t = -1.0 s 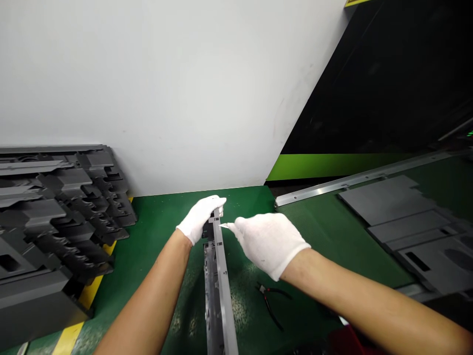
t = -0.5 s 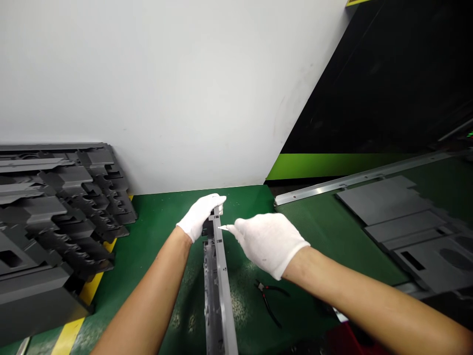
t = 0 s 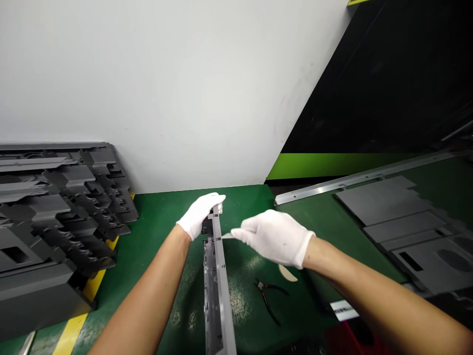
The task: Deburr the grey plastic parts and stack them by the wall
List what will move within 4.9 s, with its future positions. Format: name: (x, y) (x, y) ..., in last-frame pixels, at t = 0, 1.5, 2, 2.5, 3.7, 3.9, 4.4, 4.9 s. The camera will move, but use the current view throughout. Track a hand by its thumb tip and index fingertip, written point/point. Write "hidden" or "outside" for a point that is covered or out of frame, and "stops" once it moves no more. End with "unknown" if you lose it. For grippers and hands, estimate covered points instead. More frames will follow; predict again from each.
grey plastic panel: (217, 282) (216, 274) (226, 275) (209, 285) (239, 310) (235, 313) (241, 313) (242, 308)
small deburring knife: (232, 236) (270, 291) (237, 233) (220, 283) (272, 316) (273, 345) outside outside
left hand: (227, 198)/(220, 208) (212, 296)/(208, 259) (233, 341)/(238, 317) unknown
right hand: (235, 228)/(254, 243) (258, 268)/(249, 279) (229, 234)/(229, 238) (219, 282)/(207, 287) (246, 324)/(263, 335) outside outside outside

